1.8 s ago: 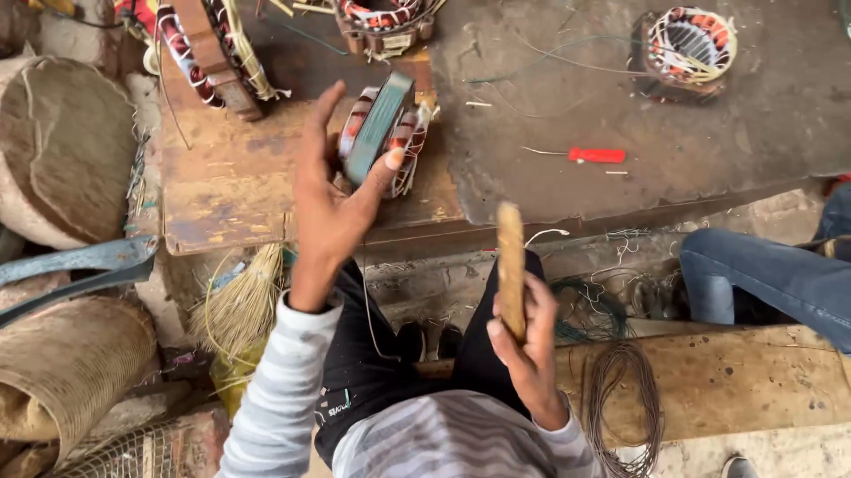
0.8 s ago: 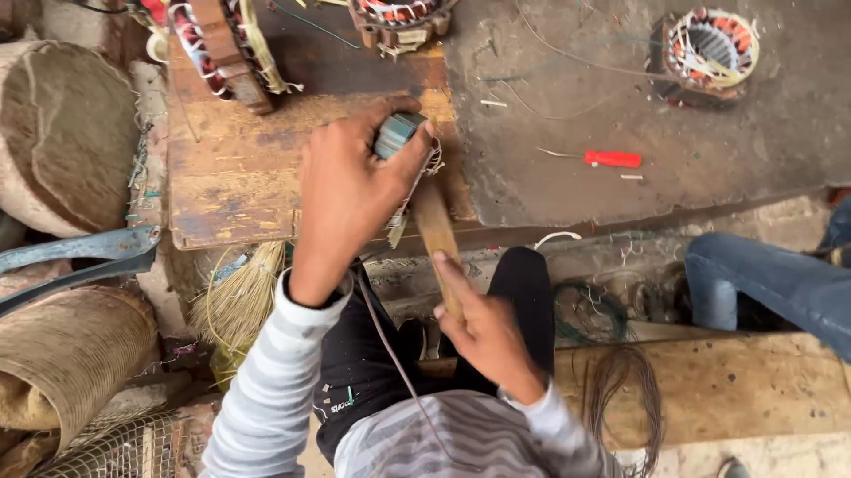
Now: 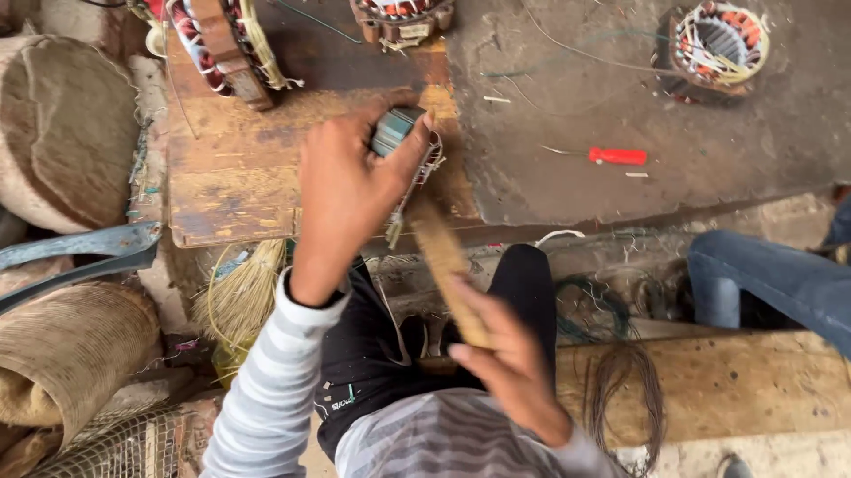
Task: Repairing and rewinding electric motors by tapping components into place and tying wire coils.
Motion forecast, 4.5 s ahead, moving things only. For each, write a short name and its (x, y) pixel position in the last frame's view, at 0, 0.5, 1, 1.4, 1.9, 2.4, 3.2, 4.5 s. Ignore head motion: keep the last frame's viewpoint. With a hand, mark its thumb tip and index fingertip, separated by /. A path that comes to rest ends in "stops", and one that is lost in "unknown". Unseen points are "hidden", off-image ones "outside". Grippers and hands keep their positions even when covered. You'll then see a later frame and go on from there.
green-grey motor stator: (404, 149) (405, 146) (430, 127) (412, 131) (415, 136) (405, 165) (412, 145) (390, 154)
flat wooden stick: (445, 266) (546, 267) (503, 246) (505, 247) (504, 259) (667, 404) (432, 257) (474, 257)
left hand: (429, 122)/(416, 102) (428, 115)/(410, 96) (446, 96)/(445, 65) (477, 273)/(490, 264) (426, 150)/(342, 68) (448, 131)/(405, 114) (446, 112)/(407, 110) (406, 141)/(368, 118)
right hand: (451, 352)/(461, 286) (438, 324)/(447, 268) (500, 311)/(517, 261) (498, 309)/(518, 265) (499, 310)/(518, 268) (545, 381)/(568, 341) (450, 323)/(446, 308) (475, 326)/(484, 273)

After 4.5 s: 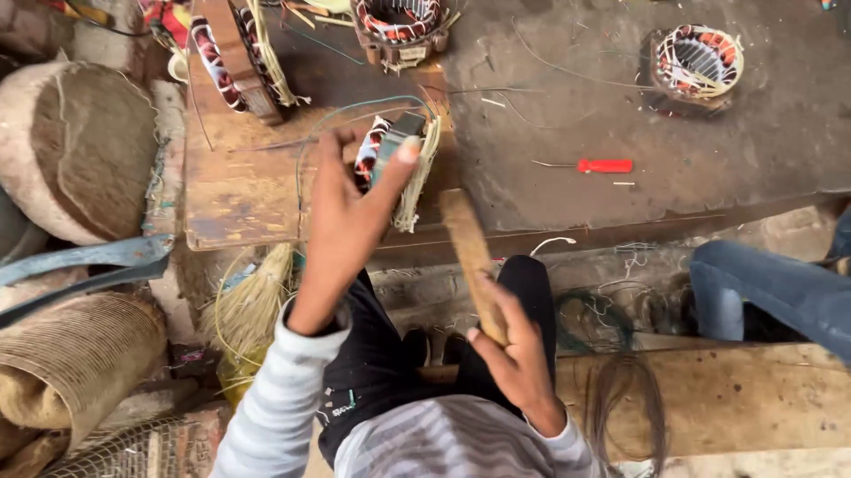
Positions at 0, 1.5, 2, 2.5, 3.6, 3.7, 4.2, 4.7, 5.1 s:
green-grey motor stator: (395, 162) (333, 42) stops
flat wooden stick: (473, 263) hidden hidden hidden (677, 200) (677, 201) (654, 227) (621, 266) (594, 265)
dark brown motor stator: hidden hidden hidden hidden (411, 165) (404, 174) (383, 183) (399, 176) (401, 172)
left hand: (409, 150)/(375, 130) (438, 156)/(409, 128) (435, 154)/(411, 133) (478, 188)/(432, 122) (407, 185)/(372, 124) (396, 193)/(366, 131) (367, 204)/(344, 148) (409, 161)/(401, 127) (409, 158)/(396, 121)

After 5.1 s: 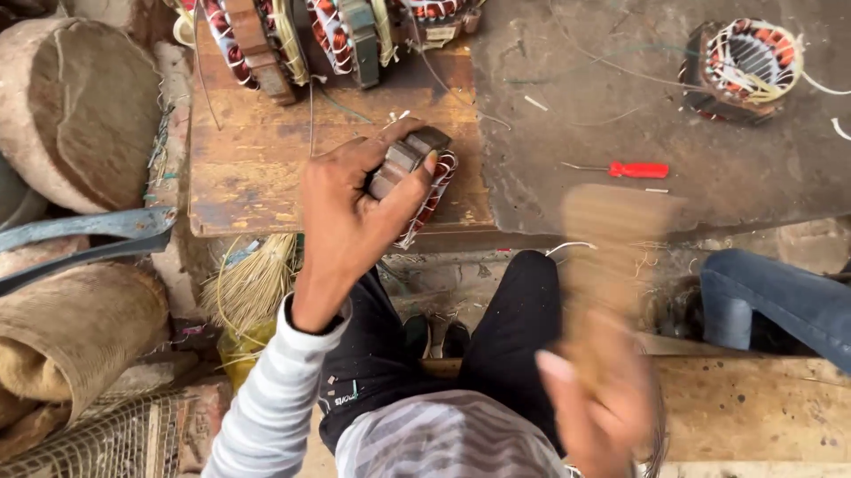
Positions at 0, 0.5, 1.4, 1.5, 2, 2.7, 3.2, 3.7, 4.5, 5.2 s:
flat wooden stick: (605, 279) (672, 401) (462, 259) (460, 268) (524, 273) (453, 250) (529, 244) (478, 260) (684, 367) (513, 270)
dark brown motor stator: (415, 179) (418, 177) (423, 167) (432, 150) (424, 163) (431, 158) (437, 157) (443, 132) (429, 178) (430, 170)
left hand: (425, 165)/(413, 123) (433, 155)/(418, 114) (449, 148)/(422, 102) (463, 166)/(422, 95) (418, 153)/(403, 108) (430, 146)/(419, 105) (443, 137)/(430, 93) (446, 155)/(422, 83) (447, 148)/(435, 116) (458, 141)/(438, 105)
right hand: (526, 366)/(540, 339) (494, 321)/(511, 283) (461, 330)/(483, 288) (448, 335)/(467, 276) (515, 332)/(536, 283) (486, 345)/(487, 311) (491, 327)/(536, 284) (465, 334)/(480, 269) (457, 329)/(467, 275) (470, 332)/(495, 286)

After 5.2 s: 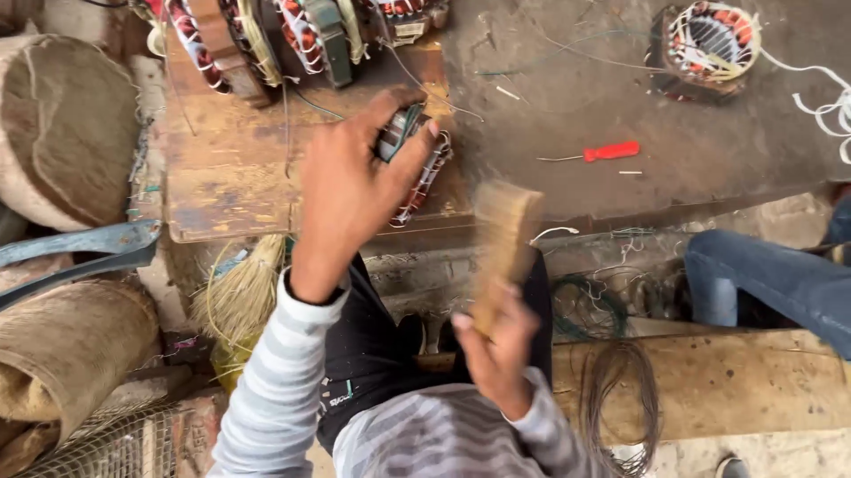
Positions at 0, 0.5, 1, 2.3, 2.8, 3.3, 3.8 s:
flat wooden stick: (501, 255) (493, 261) (531, 255) (485, 268) (516, 279) (543, 302) (580, 270)
dark brown motor stator: (412, 157) (403, 143) (419, 155) (434, 145) (429, 324) (415, 184) (422, 167)
left hand: (437, 125)/(417, 92) (415, 124)/(395, 63) (438, 122)/(422, 97) (467, 152)/(385, 53) (463, 329)/(443, 265) (448, 139)/(398, 177) (458, 126)/(385, 150)
right hand: (462, 318)/(484, 272) (482, 309)/(505, 259) (436, 322)/(449, 263) (469, 341)/(496, 276) (504, 363)/(538, 306) (535, 387)/(558, 340) (495, 344)/(512, 320)

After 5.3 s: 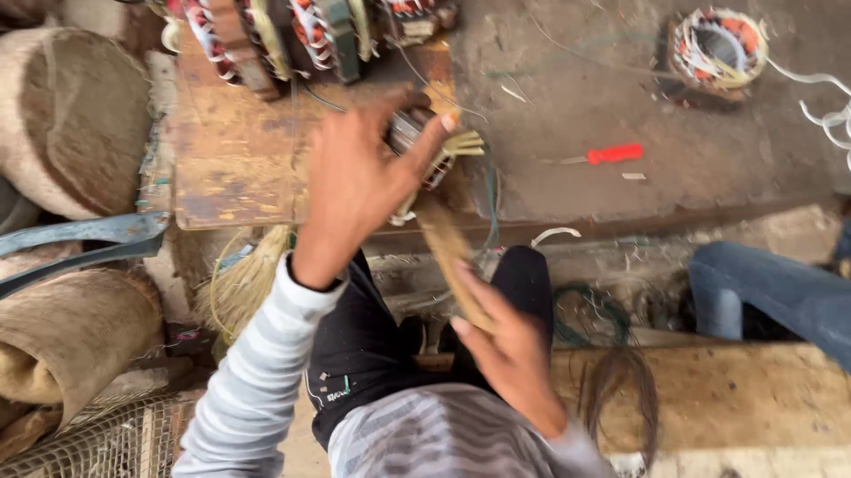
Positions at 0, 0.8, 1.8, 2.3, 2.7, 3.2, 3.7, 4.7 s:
flat wooden stick: (452, 263) (511, 243) (638, 279) (668, 341) (692, 354) (431, 261) (490, 259) (490, 244)
dark brown motor stator: (423, 153) (429, 151) (395, 176) (389, 171) (388, 163) (393, 153) (386, 136) (406, 158)
left hand: (456, 118)/(419, 96) (456, 107)/(418, 99) (408, 146)/(396, 109) (402, 144)/(390, 112) (408, 137)/(394, 110) (412, 125)/(395, 99) (400, 140)/(354, 82) (422, 116)/(400, 104)
right hand: (460, 322)/(475, 269) (469, 320)/(491, 268) (538, 379)/(575, 315) (521, 344)/(541, 304) (488, 348)/(498, 317) (433, 337)/(444, 269) (478, 324)/(499, 271) (459, 322)/(475, 261)

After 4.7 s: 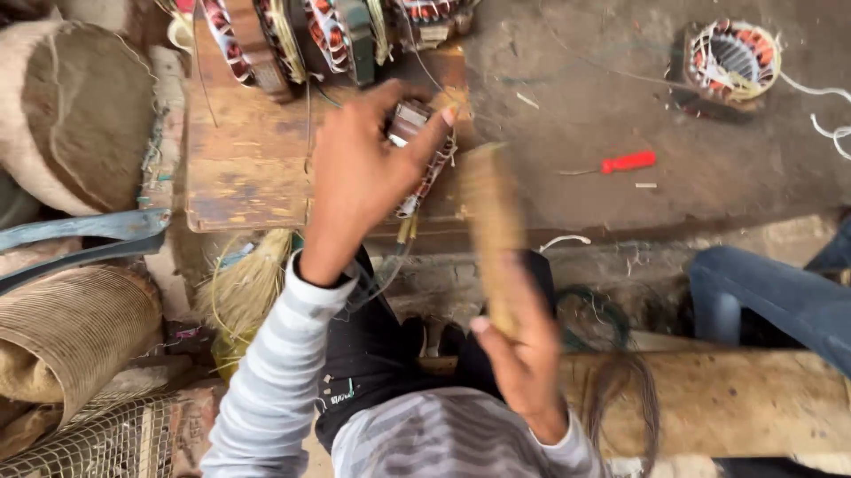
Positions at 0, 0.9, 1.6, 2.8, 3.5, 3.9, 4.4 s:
flat wooden stick: (497, 239) (465, 248) (439, 246) (464, 240) (448, 248) (630, 197) (617, 58)
dark brown motor stator: (419, 149) (422, 114) (403, 145) (402, 137) (417, 151) (390, 147) (374, 148)
left hand: (438, 106)/(414, 93) (460, 120)/(397, 47) (423, 129)/(407, 91) (433, 117)/(402, 70) (430, 117)/(420, 90) (411, 123)/(414, 100) (388, 133)/(358, 85)
right hand: (464, 316)/(482, 255) (458, 321)/(474, 269) (438, 308)/(449, 250) (458, 308)/(467, 253) (454, 316)/(461, 274) (594, 257)/(628, 209) (604, 183)/(607, 150)

